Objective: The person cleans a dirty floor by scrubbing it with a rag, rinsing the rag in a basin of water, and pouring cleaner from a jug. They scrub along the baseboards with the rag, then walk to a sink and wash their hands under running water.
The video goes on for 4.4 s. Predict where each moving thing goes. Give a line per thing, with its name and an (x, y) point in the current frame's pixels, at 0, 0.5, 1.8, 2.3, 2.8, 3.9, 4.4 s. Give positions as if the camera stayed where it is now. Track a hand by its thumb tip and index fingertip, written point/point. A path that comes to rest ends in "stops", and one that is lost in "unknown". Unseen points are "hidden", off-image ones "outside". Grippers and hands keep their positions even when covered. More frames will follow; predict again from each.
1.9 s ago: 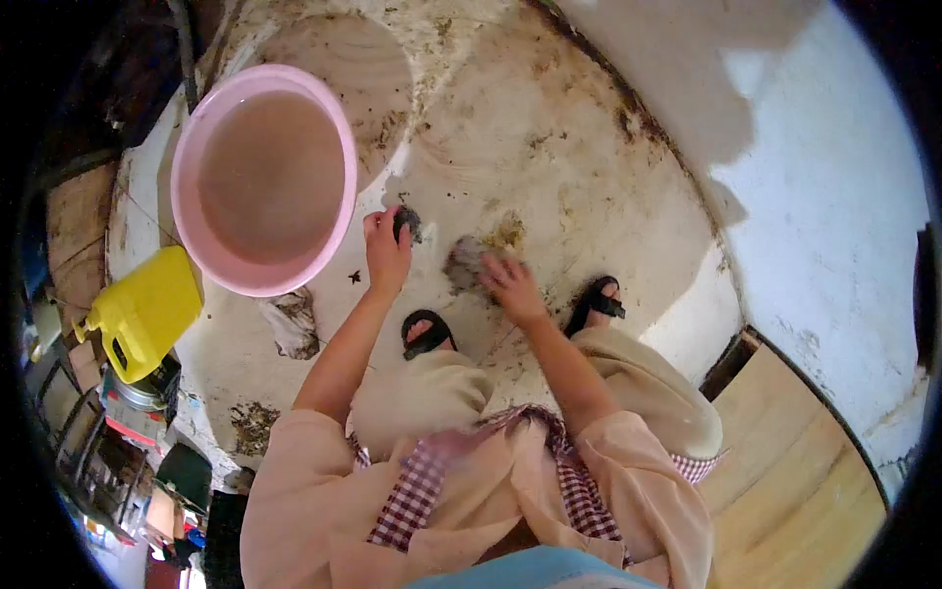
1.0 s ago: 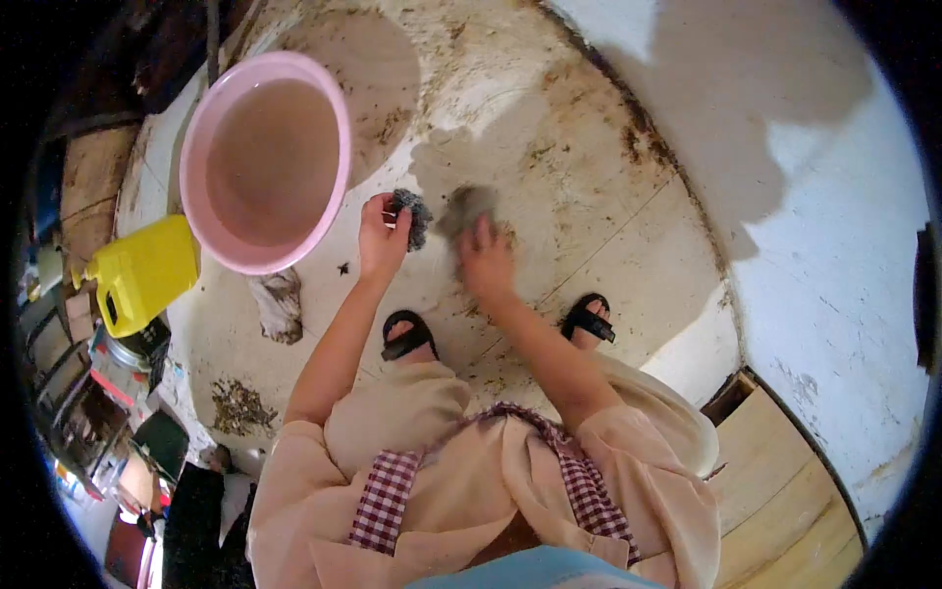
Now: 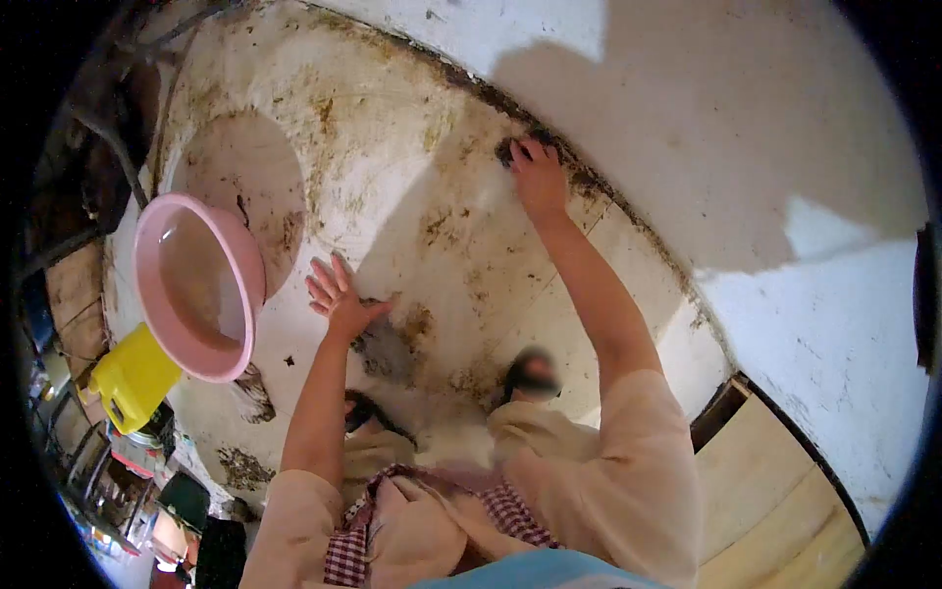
dark steel wool scrubber: (523, 149) (594, 198) (492, 152) (580, 210) (553, 192) (517, 137) (460, 87)
left hand: (389, 305)/(333, 255) (389, 304)/(333, 253) (384, 308)/(332, 252) (370, 323)/(336, 275) (327, 401)/(321, 395) (341, 329)/(289, 279) (340, 329)/(285, 281)
right hand: (525, 161)/(534, 146) (571, 162)/(577, 157) (493, 159)/(493, 150) (572, 199)/(572, 191) (542, 199)/(552, 190) (504, 133)/(508, 120) (453, 93)/(458, 81)

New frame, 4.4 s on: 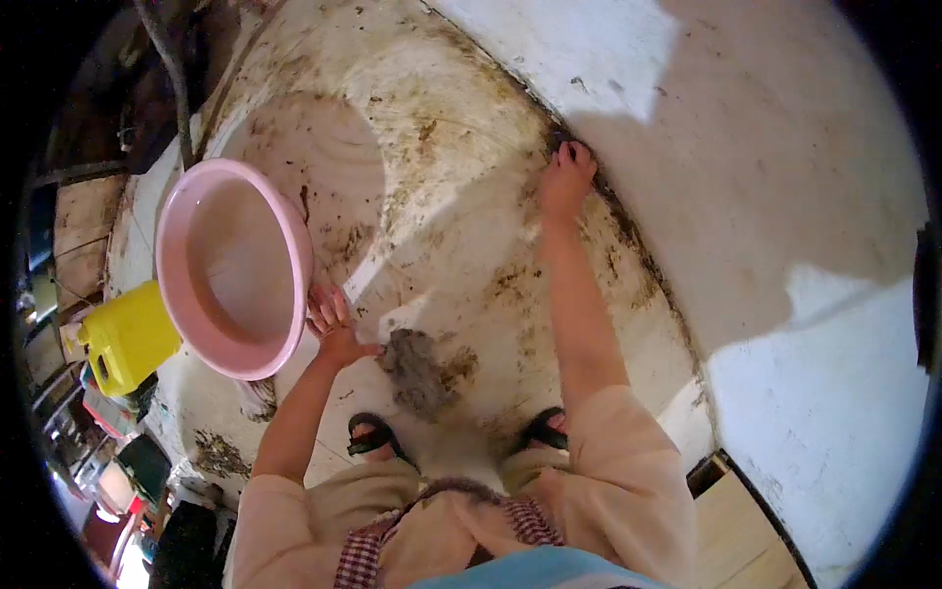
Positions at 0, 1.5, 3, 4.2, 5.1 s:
dark steel wool scrubber: (568, 153) (633, 244) (623, 230) (615, 252) (617, 258)
right hand: (561, 157)/(567, 146) (621, 238)/(624, 241) (620, 245)/(624, 235) (615, 260)/(625, 254) (616, 267)/(618, 254)

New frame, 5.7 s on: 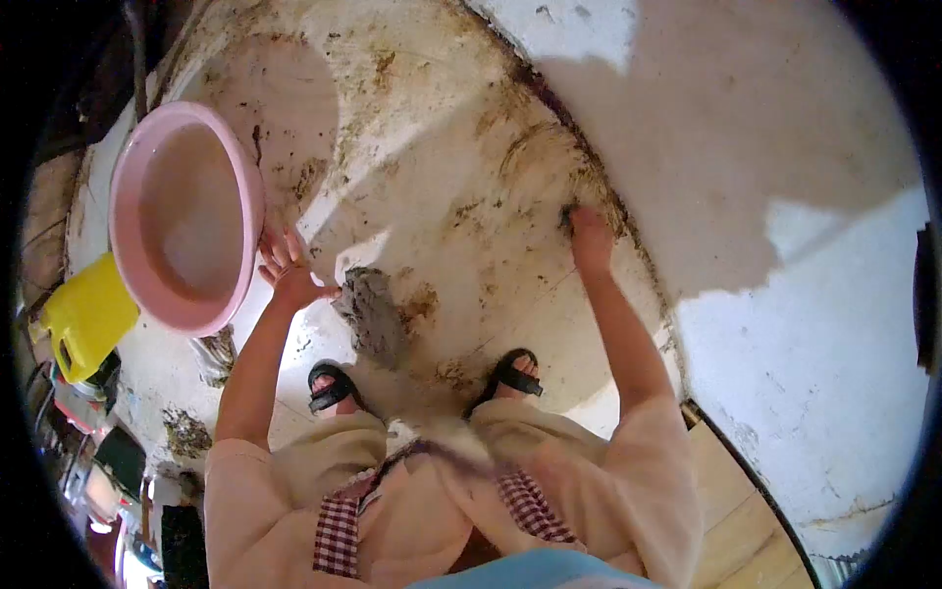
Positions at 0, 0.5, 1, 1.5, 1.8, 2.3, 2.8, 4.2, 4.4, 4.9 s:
dark steel wool scrubber: (574, 219) (488, 190) (467, 222) (459, 219) stops
stained white rag: (215, 355) (215, 355) (215, 355) (204, 337) (245, 379) (173, 408) (310, 438) (150, 368) (204, 284) (172, 359)
left hand: (332, 298)/(287, 233) (336, 295)/(290, 229) (323, 387)/(317, 373) (219, 374)/(190, 361) (241, 418)/(229, 405) (175, 431)/(165, 425) (296, 469)/(286, 457) (132, 394)/(132, 394) (170, 362)/(156, 342) (142, 380)/(140, 383)
right hand: (580, 219)/(577, 211) (481, 201)/(483, 194) (474, 234)/(460, 214) (340, 329)/(303, 305) (316, 339)/(300, 311) (249, 340)/(248, 315) (284, 333)/(290, 313) (249, 372)/(255, 349) (234, 355)/(248, 330) (300, 272)/(307, 242)

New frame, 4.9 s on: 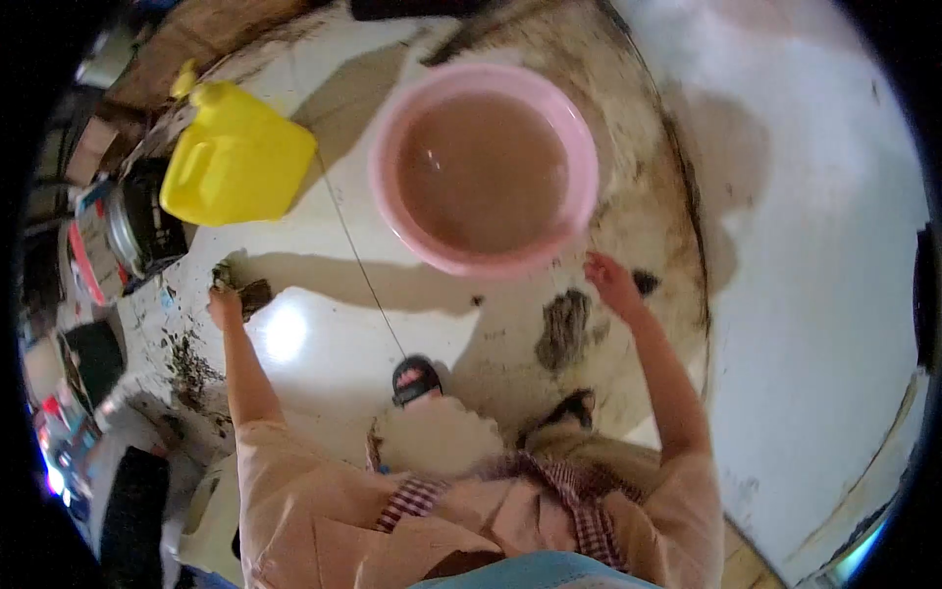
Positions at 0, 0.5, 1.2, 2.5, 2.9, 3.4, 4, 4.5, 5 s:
gray cleaning rag: (562, 328) (562, 328) (562, 328) (471, 179) (489, 175) (471, 195) (479, 183) (451, 165) (428, 155)
stained white rag: (238, 289) (296, 256) (280, 283) stops
left hand: (226, 286)/(215, 288) (280, 287)/(263, 280) (454, 244)/(436, 209) (436, 201)/(443, 179) (445, 149)/(435, 145) (447, 170)/(440, 166) (482, 156)/(494, 164) (428, 146)/(428, 141) (449, 149)/(454, 156)
right hand: (587, 270)/(589, 252) (624, 315)/(623, 301) (641, 289)/(652, 276) (513, 199)/(514, 189) (554, 158)/(555, 152) (501, 181)/(510, 179) (498, 148)/(502, 148) (519, 179)/(523, 170) (472, 169)/(493, 151)

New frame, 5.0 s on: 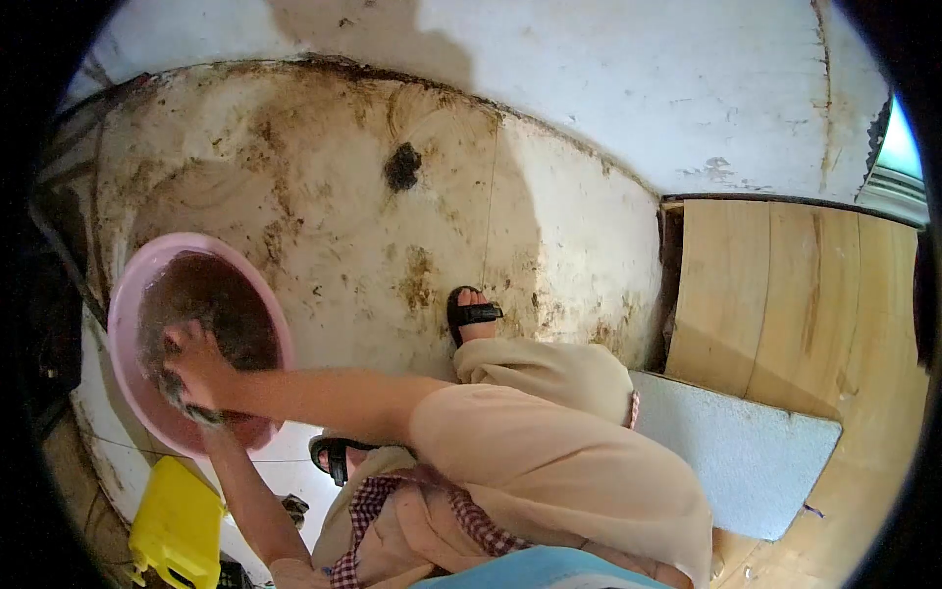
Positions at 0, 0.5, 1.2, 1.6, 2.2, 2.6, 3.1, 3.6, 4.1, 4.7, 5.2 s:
gray cleaning rag: (183, 389) (220, 354) (228, 349) (161, 384) (176, 361) (160, 373) (177, 373) (163, 394) (197, 342) (169, 377) (220, 329)
left hand: (178, 371)/(189, 356) (197, 364)/(179, 356) (209, 385)/(197, 365) (140, 416)/(135, 389) (157, 389)/(147, 378) (159, 397)/(148, 379) (180, 395)/(154, 353) (146, 369)/(152, 341) (176, 362)/(168, 326) (197, 404)/(180, 369) (208, 362)/(198, 310)
right hand: (187, 392)/(175, 367) (232, 352)/(207, 316) (240, 342)/(214, 331) (178, 379)/(173, 360) (185, 342)/(193, 322) (189, 382)/(162, 344) (206, 375)/(187, 355) (181, 350)/(175, 341) (198, 333)/(187, 323) (181, 386)/(161, 389) (242, 343)/(237, 317)

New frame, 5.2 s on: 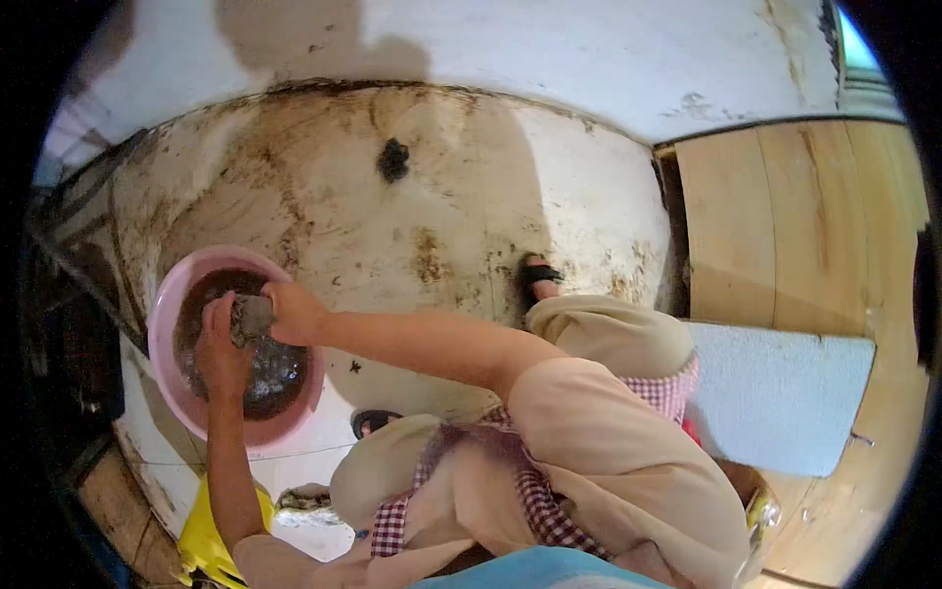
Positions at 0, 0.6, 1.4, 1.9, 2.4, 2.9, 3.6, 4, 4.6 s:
gray cleaning rag: (252, 318) (538, 158) (610, 175) (633, 183) (658, 183) (638, 252) (651, 225) (636, 153) (600, 138)
left hand: (242, 342)/(231, 294) (537, 183)/(518, 147) (592, 160)/(594, 159) (632, 163)/(620, 175) (643, 151)/(633, 153) (601, 161)/(592, 154) (605, 181)/(599, 173) (547, 194)/(533, 186) (409, 165)/(383, 160)
right hand: (271, 322)/(265, 300) (554, 156)/(541, 145) (624, 184)/(619, 168) (639, 195)/(631, 200) (693, 223)/(685, 225) (648, 251)/(657, 266) (655, 221)/(663, 217) (623, 146)/(632, 136) (586, 129)/(589, 118)

